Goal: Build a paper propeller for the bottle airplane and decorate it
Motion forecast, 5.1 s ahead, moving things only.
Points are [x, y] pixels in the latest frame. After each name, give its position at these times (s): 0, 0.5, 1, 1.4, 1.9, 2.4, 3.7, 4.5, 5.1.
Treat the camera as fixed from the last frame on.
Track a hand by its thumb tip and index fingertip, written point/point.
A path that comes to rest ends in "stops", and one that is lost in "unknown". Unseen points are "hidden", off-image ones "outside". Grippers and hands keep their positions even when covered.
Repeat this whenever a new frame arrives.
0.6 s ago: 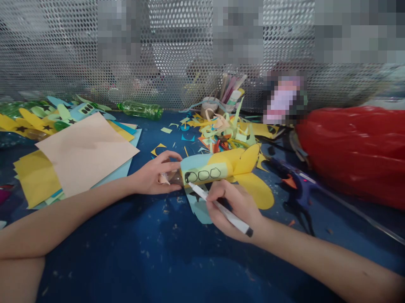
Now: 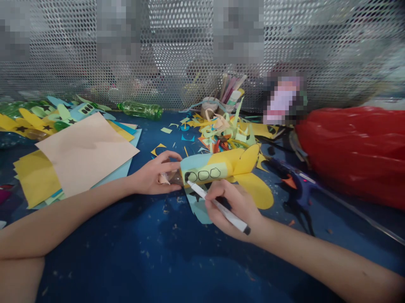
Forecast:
right hand: [209, 198]/[210, 203] [211, 199]/[213, 205] [211, 199]/[213, 204] [210, 200]/[211, 203] [212, 199]/[214, 204] [213, 199]/[214, 204] [213, 195]/[213, 201] [213, 191]/[215, 196] [214, 191]/[216, 196]

